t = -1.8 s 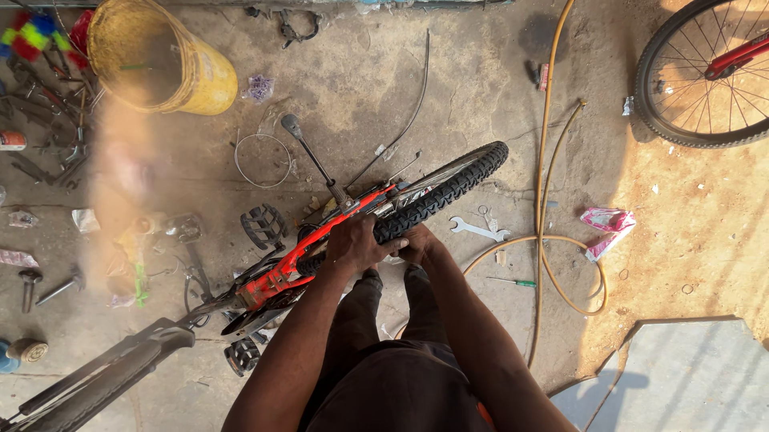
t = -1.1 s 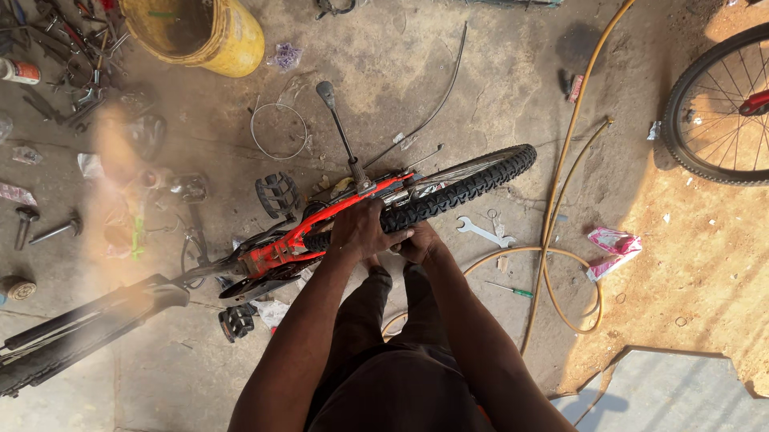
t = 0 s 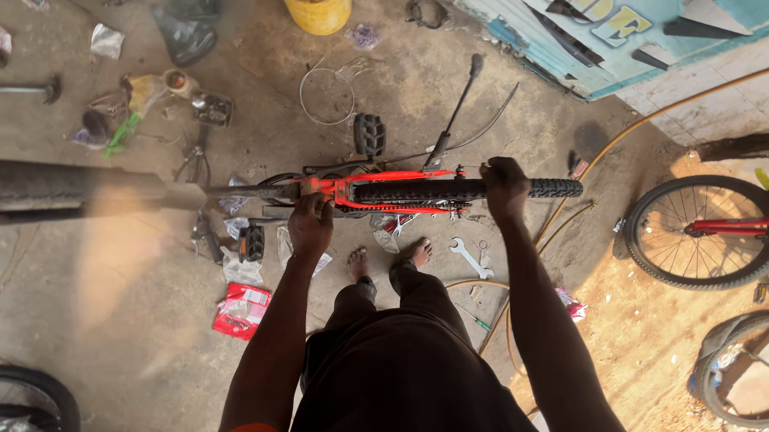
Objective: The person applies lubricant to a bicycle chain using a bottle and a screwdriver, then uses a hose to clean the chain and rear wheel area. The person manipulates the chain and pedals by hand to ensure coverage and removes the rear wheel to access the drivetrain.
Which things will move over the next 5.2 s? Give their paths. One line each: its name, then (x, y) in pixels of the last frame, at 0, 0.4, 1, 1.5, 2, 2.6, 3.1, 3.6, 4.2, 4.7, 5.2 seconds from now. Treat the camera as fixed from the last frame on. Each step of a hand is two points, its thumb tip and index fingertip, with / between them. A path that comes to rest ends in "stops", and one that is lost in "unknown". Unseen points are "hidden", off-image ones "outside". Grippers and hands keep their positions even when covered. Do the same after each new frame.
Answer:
red and black bicycle: (315, 192) (300, 189) (313, 192) (302, 188) (310, 189) (313, 195) (311, 188) (326, 185) (319, 197) (320, 211) (319, 209)
left hand: (329, 203)/(323, 199) (285, 244)/(258, 236) (340, 237)/(314, 228) (247, 243)/(239, 243) (481, 280)/(473, 270) (405, 214)/(387, 208) (382, 207)/(386, 203) (386, 192)/(381, 189) (382, 186)/(378, 181) stops
right hand: (485, 169)/(491, 162) (446, 172)/(448, 169) (423, 182)/(424, 176) (414, 188)/(412, 183) (541, 179)/(540, 175) (467, 169)/(471, 170) (503, 161)/(512, 173) (511, 174)/(509, 174) (472, 161)/(470, 159) (477, 167)/(475, 168) (477, 168)/(480, 172)

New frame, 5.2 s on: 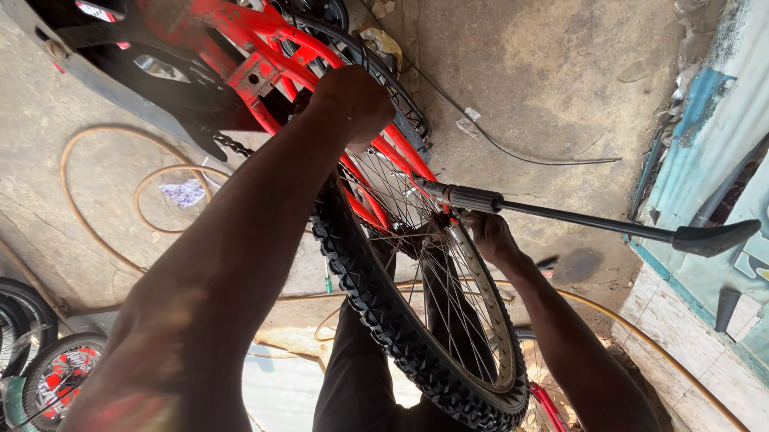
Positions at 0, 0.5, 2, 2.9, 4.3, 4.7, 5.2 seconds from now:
red and black bicycle: (234, 48) (221, 47) (199, 40) (250, 186) (248, 241) (172, 185) (155, 157)
steel offset ring spanner: hidden hidden hidden hidden hidden (382, 316) (493, 347)
left hand: (345, 141)/(354, 126) (347, 146)/(349, 124) (375, 155)/(380, 149) (449, 309)/(429, 287) (463, 351)/(452, 354) (483, 370)/(468, 358) (266, 362)/(263, 350)
right hand: (472, 216)/(469, 218) (468, 211)/(466, 221) (491, 202)/(472, 225) (401, 337)/(404, 331) (408, 283)/(415, 277) (393, 327)/(397, 321) (471, 360)/(472, 350)

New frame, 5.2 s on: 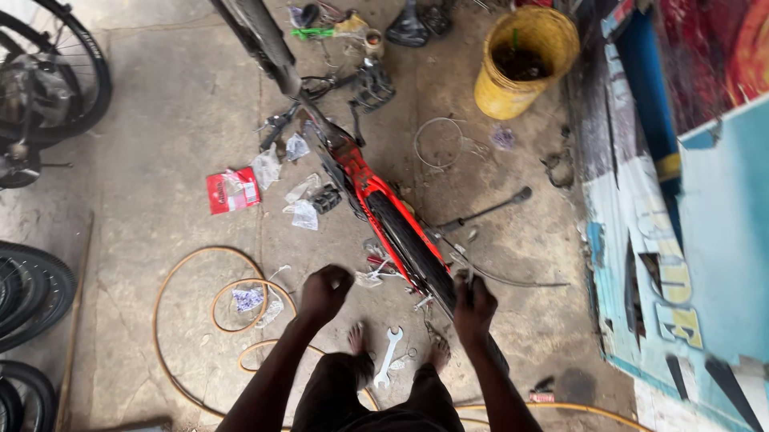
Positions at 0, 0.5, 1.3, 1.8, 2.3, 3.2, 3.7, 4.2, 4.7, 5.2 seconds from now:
red and black bicycle: (350, 164) (341, 153) (342, 153) (337, 149) (342, 149) (340, 169) (316, 184) (298, 197) (291, 206) (300, 195)
steel offset ring spanner: (469, 274) (440, 195) (451, 208) (451, 214) (454, 218) (421, 198) (383, 246) (376, 224) (378, 216) hidden
left hand: (351, 278)/(348, 278) (309, 231)/(308, 228) (263, 236)/(260, 235) (316, 159)/(326, 149) (324, 141)/(318, 143) (326, 141)/(329, 144) (303, 158)/(302, 164) (281, 153)/(280, 155) (269, 160)/(270, 164) (268, 146)/(274, 159)
right hand: (458, 282)/(459, 281) (423, 214)/(422, 217) (431, 221)/(428, 223) (429, 218)/(427, 220) (431, 224)/(427, 229) (397, 202)/(395, 206) (361, 246)/(359, 249) (358, 226)/(360, 225) (362, 224)/(357, 220) (370, 213)/(365, 212)

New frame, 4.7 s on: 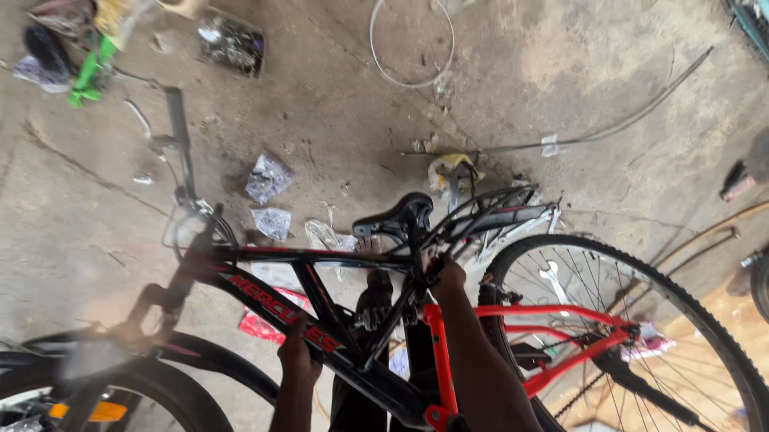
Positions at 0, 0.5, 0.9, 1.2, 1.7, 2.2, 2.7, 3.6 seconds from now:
red and black bicycle: (379, 330) (379, 318) (378, 267) (389, 197) (435, 220) (438, 258) outside outside
steel offset ring spanner: (453, 222) hidden hidden hidden hidden hidden outside outside
left hand: (299, 317)/(305, 317) (281, 313)/(300, 309) (199, 268)/(229, 249) (242, 216)/(244, 185) (348, 286)/(349, 274) outside/(269, 428) unknown
right hand: (448, 249)/(438, 250) (463, 249)/(457, 254) (604, 237)/(598, 237) (606, 171)/(602, 180) (577, 222)/(571, 221) (584, 268)/(572, 259) outside outside

